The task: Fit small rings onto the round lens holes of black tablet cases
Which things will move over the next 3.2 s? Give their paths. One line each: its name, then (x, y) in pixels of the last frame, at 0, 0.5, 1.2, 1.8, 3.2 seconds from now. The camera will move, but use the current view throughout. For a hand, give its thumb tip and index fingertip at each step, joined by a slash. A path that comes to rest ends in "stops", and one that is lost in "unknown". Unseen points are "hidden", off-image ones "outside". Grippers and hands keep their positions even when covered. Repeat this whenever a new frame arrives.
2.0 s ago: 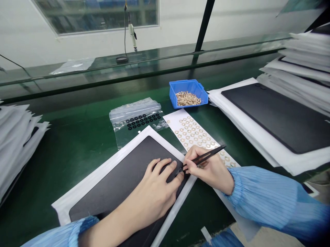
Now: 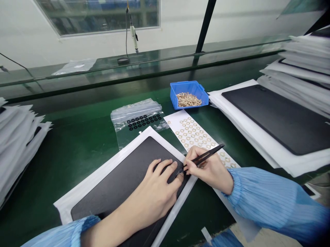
left hand: (174, 187)/(184, 177) (174, 186)/(184, 177) (174, 186)/(184, 176) (175, 186)/(184, 177) (176, 187)/(178, 184)

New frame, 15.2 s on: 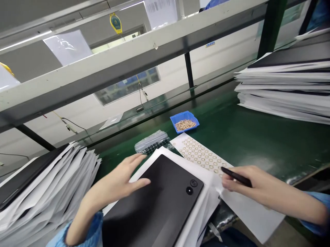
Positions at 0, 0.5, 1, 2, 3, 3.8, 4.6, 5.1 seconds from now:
black tweezers: (236, 177) (210, 135) (191, 137) (186, 147) (188, 155) stops
small tan adhesive ring: hidden hidden hidden (191, 170) (194, 178) (194, 179) stops
left hand: (149, 182)/(147, 159) (176, 216)/(182, 181) (175, 216)/(183, 181) (181, 217)/(187, 183) (182, 225)/(197, 193) (184, 224)/(196, 190) (193, 220)/(195, 184) (194, 220)/(196, 185)
right hand: (222, 184)/(231, 194) (197, 134)/(206, 149) (183, 141)/(187, 142) (182, 148)/(186, 152) (181, 162)/(188, 164) (182, 162)/(188, 164) (182, 166)/(187, 164) (184, 158)/(187, 162)

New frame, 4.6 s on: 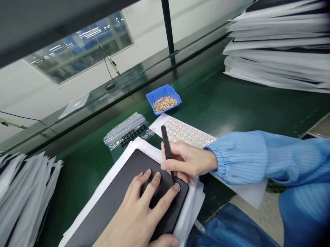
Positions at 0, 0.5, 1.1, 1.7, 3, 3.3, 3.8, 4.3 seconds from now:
black tweezers: (168, 152) (168, 151) (168, 150) (168, 150) (169, 80) (156, 86) (124, 130) (118, 141)
small tan adhesive ring: (177, 187) (177, 187) (177, 187) (177, 188) (177, 196) stops
left hand: (175, 235)/(177, 185) (177, 237)/(179, 187) (175, 231)/(178, 186) (175, 231)/(177, 187) outside/(171, 190) (135, 191)/(133, 161) stops
right hand: (160, 171)/(167, 164) (161, 162)/(167, 162) (161, 162)/(167, 160) (161, 162)/(167, 161) (160, 91)/(163, 92) (156, 91)/(156, 91) (122, 133)/(123, 130) (117, 143)/(116, 139)

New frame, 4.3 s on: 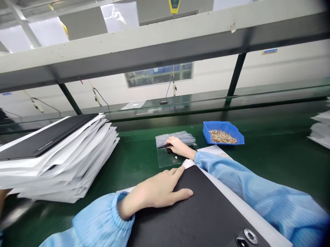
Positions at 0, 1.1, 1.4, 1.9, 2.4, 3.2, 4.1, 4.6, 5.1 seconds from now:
black tweezers: (165, 146) (169, 142) (212, 147) (267, 215) outside (311, 233) (312, 236) (308, 233) (308, 233)
left hand: (194, 193)/(187, 168) (193, 192)/(187, 168) (191, 189)/(185, 166) (188, 189)/(186, 165) (186, 187)/(185, 165) outside outside outside outside
right hand: (164, 147)/(163, 143) (167, 143)/(167, 142) (204, 163)/(203, 165) (251, 228)/(252, 233) (267, 242)/outside (259, 221)/(267, 229) (260, 226)/(273, 235) stops

